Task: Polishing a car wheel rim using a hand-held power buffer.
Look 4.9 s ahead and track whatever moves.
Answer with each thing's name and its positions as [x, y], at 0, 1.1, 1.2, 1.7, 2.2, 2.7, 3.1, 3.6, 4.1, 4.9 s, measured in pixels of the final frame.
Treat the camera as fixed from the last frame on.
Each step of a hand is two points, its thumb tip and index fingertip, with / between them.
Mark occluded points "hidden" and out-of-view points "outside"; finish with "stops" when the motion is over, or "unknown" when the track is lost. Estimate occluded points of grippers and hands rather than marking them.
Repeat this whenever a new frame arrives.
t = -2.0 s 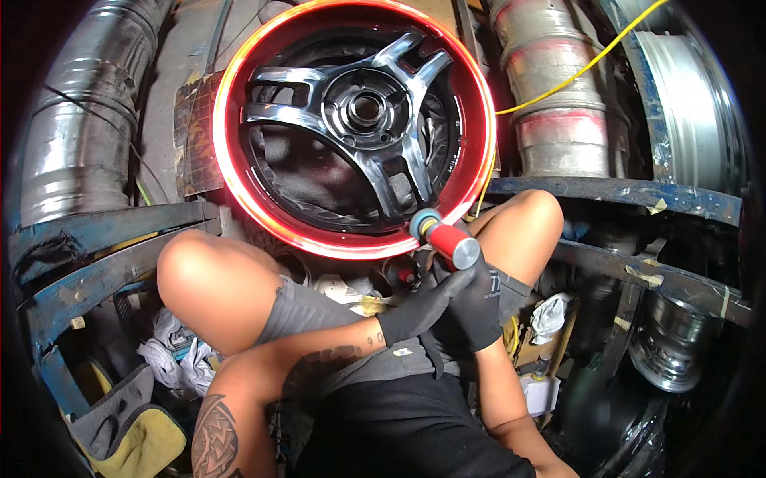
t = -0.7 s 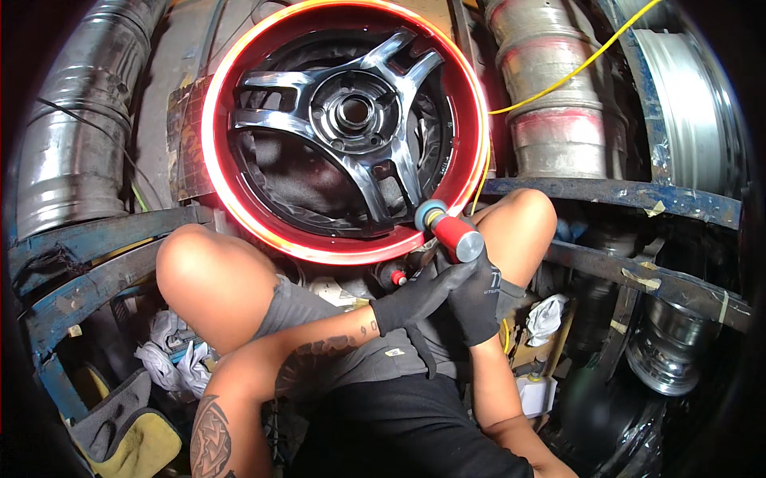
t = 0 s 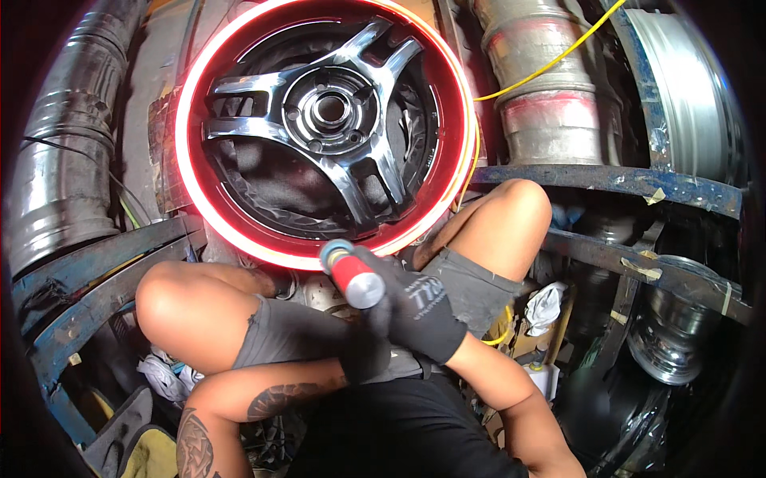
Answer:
red hand-held power buffer: [353, 276] [433, 200] [432, 196] [436, 197] [434, 191] [422, 163] [405, 134] [386, 127] [371, 150] [357, 136]
left hand: [392, 308]/[400, 292] [452, 221]/[463, 218] [451, 216]/[466, 217] [454, 221]/[468, 218] [455, 216]/[469, 212] [445, 177]/[463, 177] [424, 143]/[454, 146] [408, 133]/[444, 133] [394, 151]/[421, 145] [381, 145]/[408, 136]
right hand: [369, 295]/[361, 254] [425, 224]/[439, 194] [424, 219]/[439, 193] [431, 221]/[441, 197] [429, 215]/[438, 191] [417, 188]/[427, 163] [403, 160]/[413, 135] [380, 157]/[389, 132] [370, 179]/[377, 157] [354, 167]/[360, 137]

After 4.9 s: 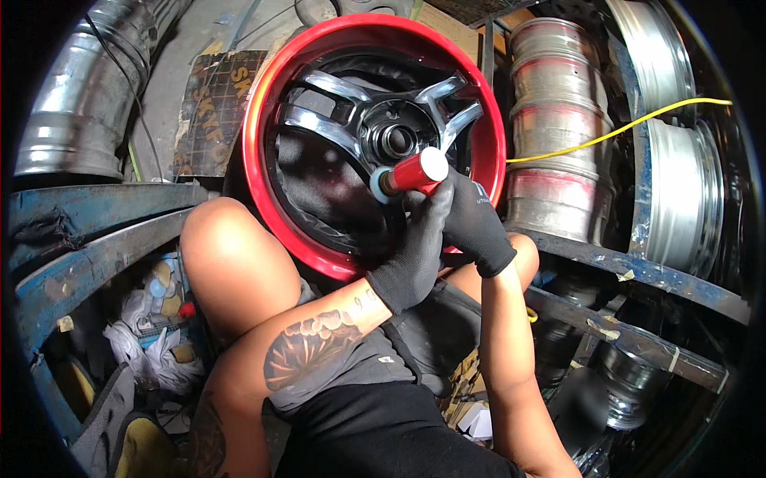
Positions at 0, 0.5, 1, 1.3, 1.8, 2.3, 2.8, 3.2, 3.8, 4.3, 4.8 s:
red hand-held power buffer: [416, 173] [428, 199] [435, 259] [415, 269] [424, 263] [422, 235] [439, 183] [458, 224] [463, 261] [462, 267] [459, 269]
left hand: [439, 189]/[452, 185] [451, 215]/[467, 215] [457, 284]/[466, 277] [438, 287]/[438, 274] [439, 290]/[448, 281] [444, 255]/[452, 246] [457, 199]/[477, 205] [474, 268]/[488, 239] [476, 291]/[483, 297] [476, 296]/[485, 295] [476, 309]/[485, 293]
right hand: [410, 200]/[418, 175] [421, 222]/[433, 202] [435, 285]/[444, 252] [421, 290]/[430, 246] [434, 283]/[440, 245] [418, 259]/[427, 224] [437, 206]/[449, 185] [454, 243]/[464, 226] [450, 281]/[465, 270] [455, 282]/[468, 264] [449, 286]/[464, 269]

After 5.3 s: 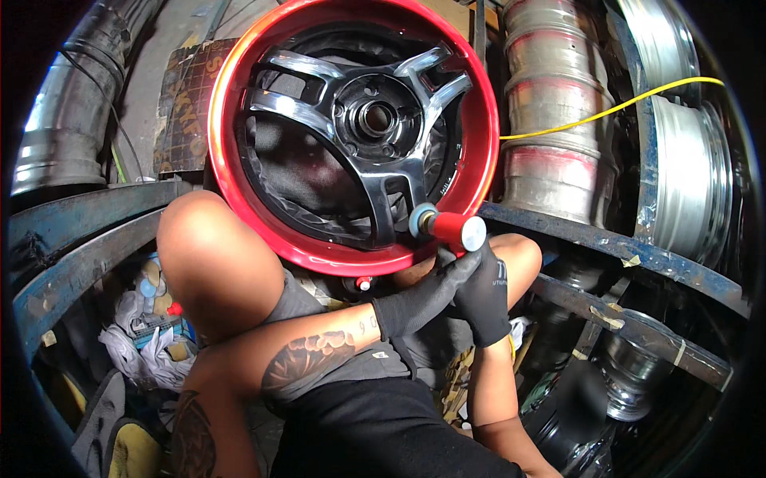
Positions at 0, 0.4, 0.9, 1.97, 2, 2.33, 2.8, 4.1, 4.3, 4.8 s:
red hand-held power buffer: [455, 229] [447, 161] [424, 151] [425, 228] [424, 233] [418, 262] [409, 263] [407, 166] [395, 164] [394, 155]
left hand: [470, 256]/[485, 257] [464, 174]/[473, 180] [453, 173]/[457, 169] [449, 257]/[455, 244] [452, 265]/[455, 252] [445, 299]/[445, 284] [440, 293]/[441, 281] [428, 189]/[442, 187] [417, 182]/[430, 176] [413, 173]/[427, 166]
right hand: [442, 252]/[456, 238] [437, 182]/[455, 165] [410, 179]/[426, 159] [415, 252]/[426, 224] [417, 259]/[428, 230] [415, 287]/[426, 252] [411, 287]/[420, 247] [406, 193]/[416, 167] [400, 187]/[410, 162] [392, 183]/[403, 159]

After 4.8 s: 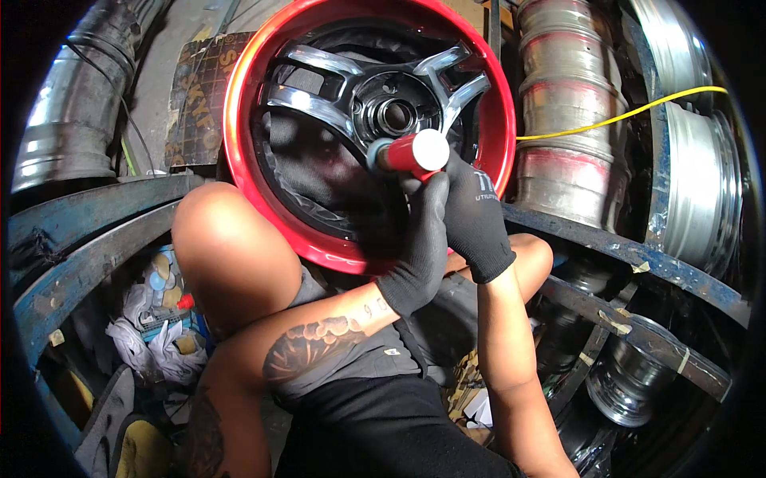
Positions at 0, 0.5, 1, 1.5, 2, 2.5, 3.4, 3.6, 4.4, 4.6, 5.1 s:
red hand-held power buffer: [413, 154] [449, 155] [467, 226] [453, 226] [438, 178] [438, 183] [436, 171] [441, 169] [415, 154] [417, 170] [441, 256]
left hand: [432, 173]/[445, 167] [466, 181]/[472, 180] [476, 257]/[489, 256] [465, 260]/[471, 255] [459, 205]/[465, 195] [458, 212]/[472, 207] [454, 192]/[469, 194] [462, 190]/[474, 192] [447, 181]/[438, 177] [450, 200]/[444, 182] [467, 295]/[473, 279]
right hand: [411, 182]/[421, 158] [441, 183]/[454, 162] [455, 251]/[469, 237] [452, 253]/[464, 233] [438, 203]/[448, 162] [449, 208]/[451, 166] [437, 195]/[443, 162] [441, 192]/[447, 165] [413, 185]/[424, 157] [411, 199]/[419, 166] [430, 279]/[446, 236]

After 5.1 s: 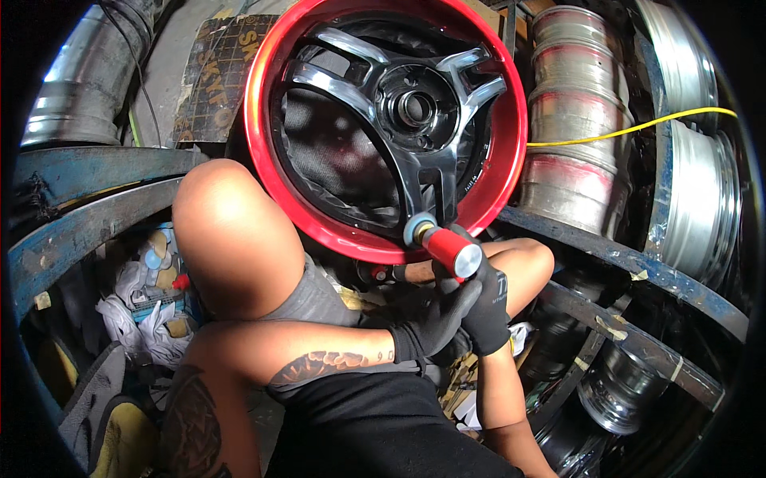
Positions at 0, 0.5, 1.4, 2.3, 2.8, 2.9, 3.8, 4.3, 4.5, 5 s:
red hand-held power buffer: [449, 250] [446, 258] [430, 144] [402, 91] [402, 102] [394, 98] [388, 102] [311, 54] [311, 51] [408, 102]
left hand: [472, 291]/[477, 276] [464, 301]/[463, 289] [467, 172]/[459, 165] [428, 118]/[418, 111] [427, 124]/[428, 118] [419, 123]/[422, 117] [441, 126]/[448, 127] [349, 56]/[393, 51] [348, 56]/[397, 47] [450, 124]/[425, 108]
right hand: [437, 272]/[455, 230] [434, 280]/[455, 236] [417, 174]/[435, 152] [398, 115]/[407, 93] [399, 124]/[407, 97] [400, 121]/[406, 96] [390, 126]/[397, 98] [347, 74]/[350, 56] [350, 68]/[353, 53] [388, 127]/[408, 105]

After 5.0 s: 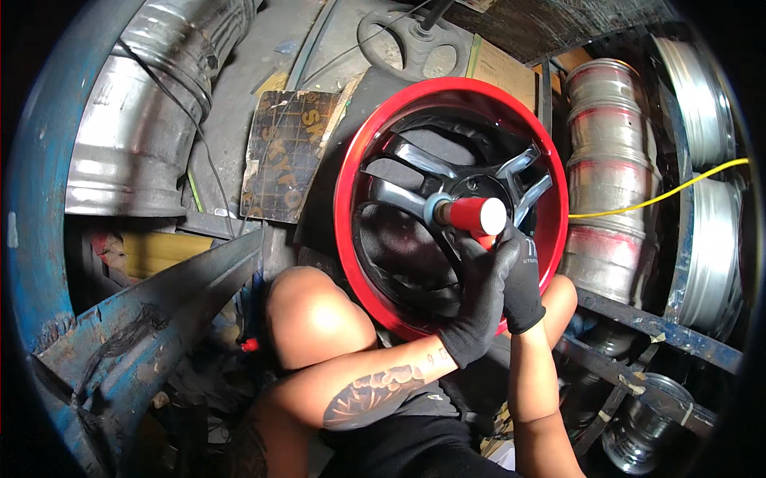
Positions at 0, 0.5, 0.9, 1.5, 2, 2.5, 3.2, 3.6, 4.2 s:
red hand-held power buffer: [474, 216] [384, 182] [455, 210] [475, 196] [479, 183] [462, 190] [481, 198] [476, 211] [428, 153]
left hand: [509, 245]/[486, 217] [445, 218]/[460, 206] [475, 237]/[474, 222] [484, 227]/[484, 212] [498, 213]/[492, 201] [483, 211]/[515, 203] [496, 220]/[508, 213] [500, 233]/[503, 224] [462, 195]/[467, 186]
right hand: [457, 240]/[473, 216] [413, 207]/[407, 173] [467, 239]/[471, 211] [467, 222]/[481, 191] [472, 208]/[489, 181] [487, 216]/[481, 187] [499, 226]/[501, 201] [473, 230]/[485, 205] [460, 170]/[448, 137]

